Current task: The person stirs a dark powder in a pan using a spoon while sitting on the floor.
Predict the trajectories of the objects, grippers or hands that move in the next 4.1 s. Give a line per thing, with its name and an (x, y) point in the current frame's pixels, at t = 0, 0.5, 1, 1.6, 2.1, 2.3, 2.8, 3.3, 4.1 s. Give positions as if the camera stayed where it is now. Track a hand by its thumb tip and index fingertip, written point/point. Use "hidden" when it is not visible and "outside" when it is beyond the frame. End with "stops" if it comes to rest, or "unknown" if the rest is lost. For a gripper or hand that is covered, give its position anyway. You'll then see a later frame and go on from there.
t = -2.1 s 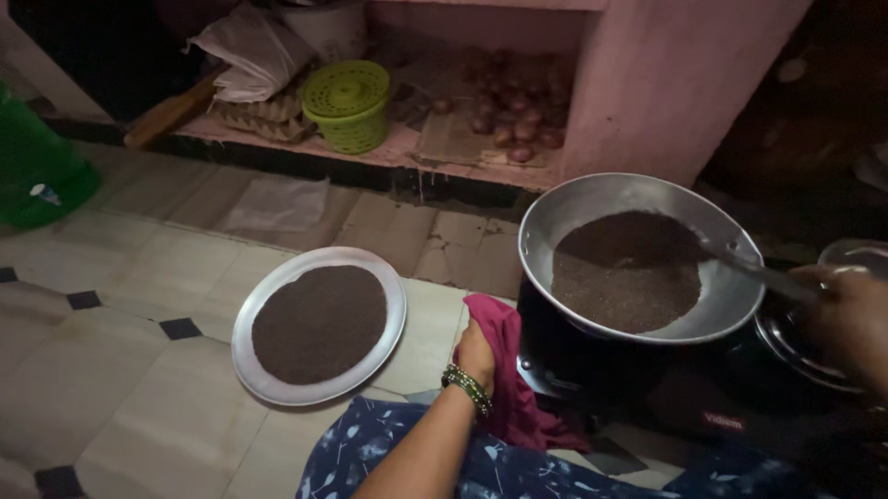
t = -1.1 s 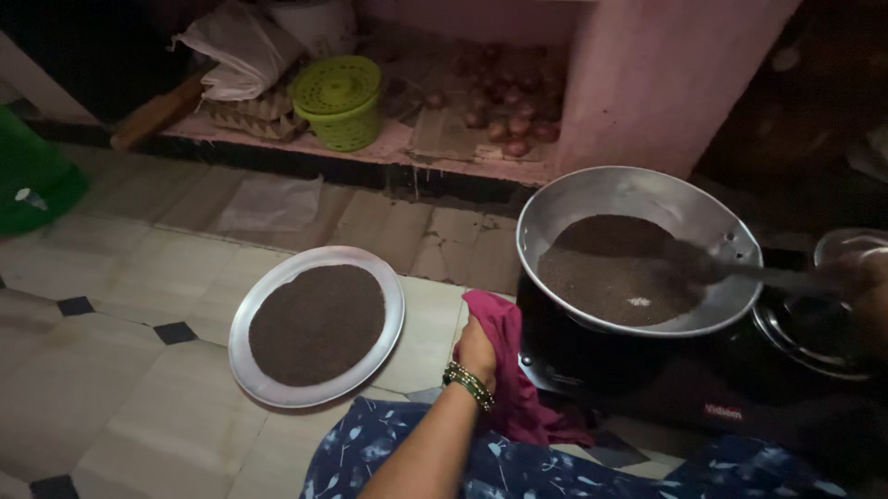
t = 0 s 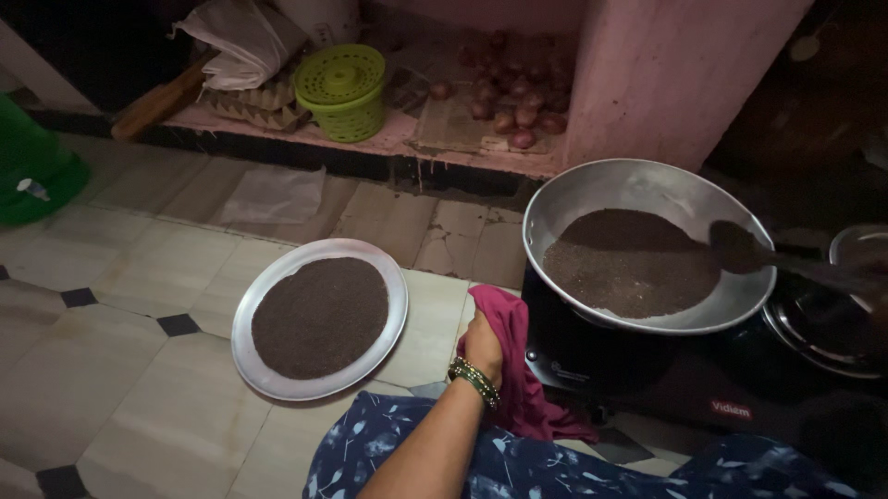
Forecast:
long metal spoon: (794, 265) (657, 288) (780, 270) (684, 286) (742, 267) (781, 258) (656, 272) (752, 249) (698, 276)
right hand: (820, 292)/(808, 284) (747, 309)/(730, 300) (820, 289)/(814, 277) (750, 298)/(736, 289) (816, 300)/(811, 297) (846, 269)/(839, 263) (745, 298)/(729, 283) (806, 291)/(799, 277) (775, 312)/(768, 303)

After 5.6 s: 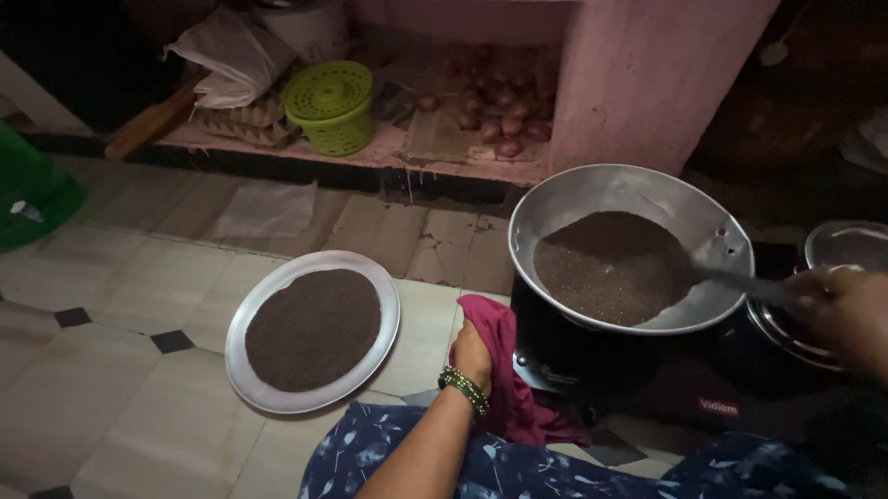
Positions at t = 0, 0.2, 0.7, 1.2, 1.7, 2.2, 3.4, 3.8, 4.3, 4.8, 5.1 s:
long metal spoon: (726, 279) (675, 303) (730, 264) (637, 258) (676, 269) (685, 296) (692, 248) (646, 256) (644, 276) (705, 283) (639, 295)
left hand: (463, 310)/(495, 318) (469, 310)/(493, 318) (466, 310)/(497, 316) (476, 308)/(510, 328) (477, 314)/(510, 324) (478, 311)/(514, 324) (601, 419)/(564, 426) (588, 413)/(558, 420) (584, 401)/(556, 408) (497, 311)/(515, 330) (467, 290)/(488, 295)
right hand: (788, 303)/(769, 293) (769, 317)/(752, 305) (795, 301)/(785, 287) (703, 279)/(692, 264) (759, 301)/(747, 288) (764, 315)/(752, 305) (765, 290)/(756, 273) (706, 282)/(696, 269) (714, 295)/(698, 281) (791, 303)/(777, 292) (730, 314)/(718, 300)

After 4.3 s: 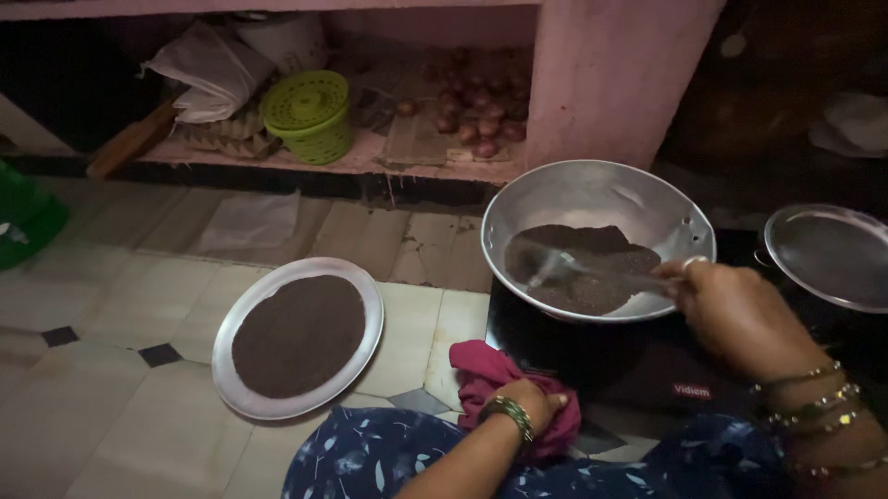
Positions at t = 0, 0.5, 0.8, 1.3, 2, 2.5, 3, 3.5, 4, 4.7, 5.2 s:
long metal spoon: (608, 273) (668, 277) (604, 292) (701, 238) (606, 281) (698, 272) (618, 287) (686, 239) (637, 298) (708, 251) (614, 284)
pink cloth: (499, 387) (492, 386) (475, 371) stops
left hand: (562, 399)/(536, 408) (469, 315)/(488, 332) (436, 296)/(457, 300) (429, 297)/(447, 293) (436, 293)/(445, 297) (436, 295)/(443, 289) (437, 294)/(450, 292) (452, 299)/(455, 290) (449, 295)/(455, 290) (441, 296)/(463, 292) (435, 296)/(464, 295)
right hand: (673, 288)/(659, 275) (747, 293)/(736, 283) (689, 306)/(679, 293) (770, 252)/(763, 239) (677, 305)/(663, 291) (776, 289)/(754, 280) (703, 318)/(688, 304) (756, 267)/(749, 252) (736, 316)/(710, 303) (787, 265)/(774, 256) (711, 302)/(698, 291)

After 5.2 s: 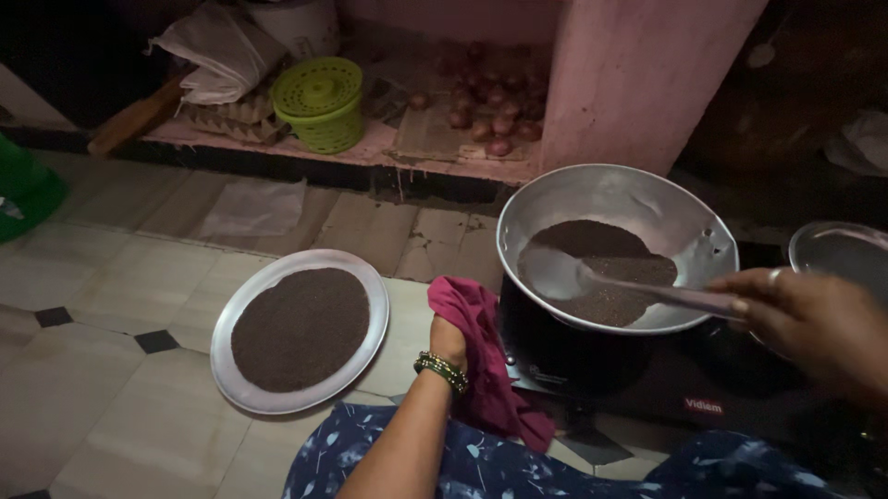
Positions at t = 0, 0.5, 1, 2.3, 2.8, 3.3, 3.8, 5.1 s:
long metal spoon: (635, 288) (739, 263) (647, 310) (660, 316) (749, 259) (634, 283) (651, 270) (747, 256)
right hand: (736, 311)/(722, 299) (791, 288)/(781, 275) (746, 330)/(719, 314) (771, 333)/(740, 325) (795, 281)/(787, 270) (722, 303)/(704, 297) (758, 304)/(738, 290) (796, 277)/(784, 258)

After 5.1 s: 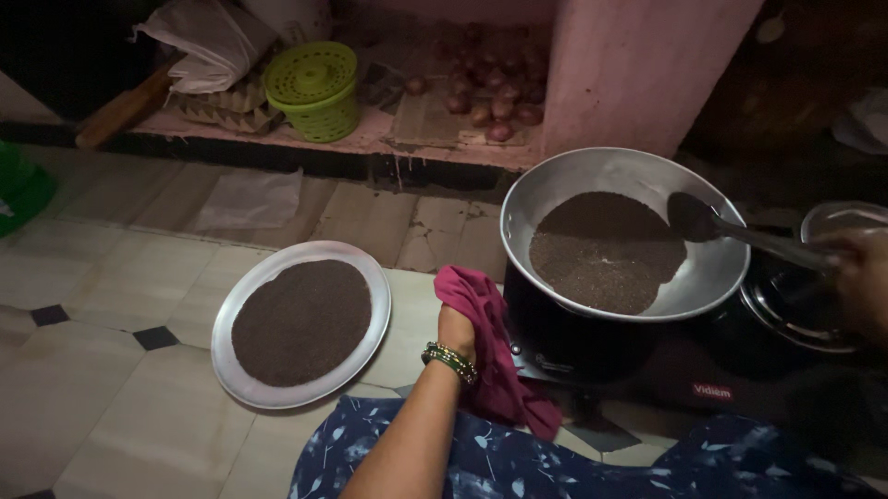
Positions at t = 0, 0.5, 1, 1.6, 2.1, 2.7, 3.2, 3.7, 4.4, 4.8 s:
long metal spoon: (756, 238) (652, 276) (684, 249) (631, 245) (622, 268) (696, 286) (697, 268) (669, 250) (734, 242) (647, 232)
right hand: (807, 259)/(794, 241) (758, 289)/(736, 283) (770, 280)/(761, 274) (705, 265)/(685, 256) (725, 293)/(698, 282) (786, 312)/(763, 305) (785, 303)/(763, 292) (740, 277)/(727, 261) (823, 272)/(799, 257) (721, 271)/(700, 245)

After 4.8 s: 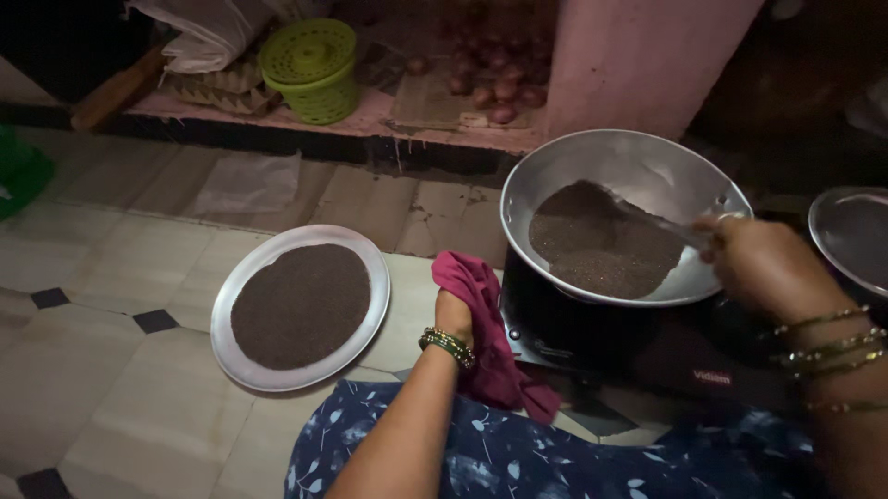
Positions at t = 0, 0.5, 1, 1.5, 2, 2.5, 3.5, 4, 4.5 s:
long metal spoon: (649, 218) (623, 253) (731, 254) (647, 272) (724, 224) (639, 277) (631, 258) (698, 257) (684, 216)
right hand: (724, 257)/(703, 230) (717, 289)/(693, 268) (805, 279)/(793, 265) (751, 293)/(727, 287) (784, 260)/(778, 246) (743, 301)/(709, 286) (739, 284)/(694, 258) (787, 294)/(760, 284) (756, 252)/(751, 240)

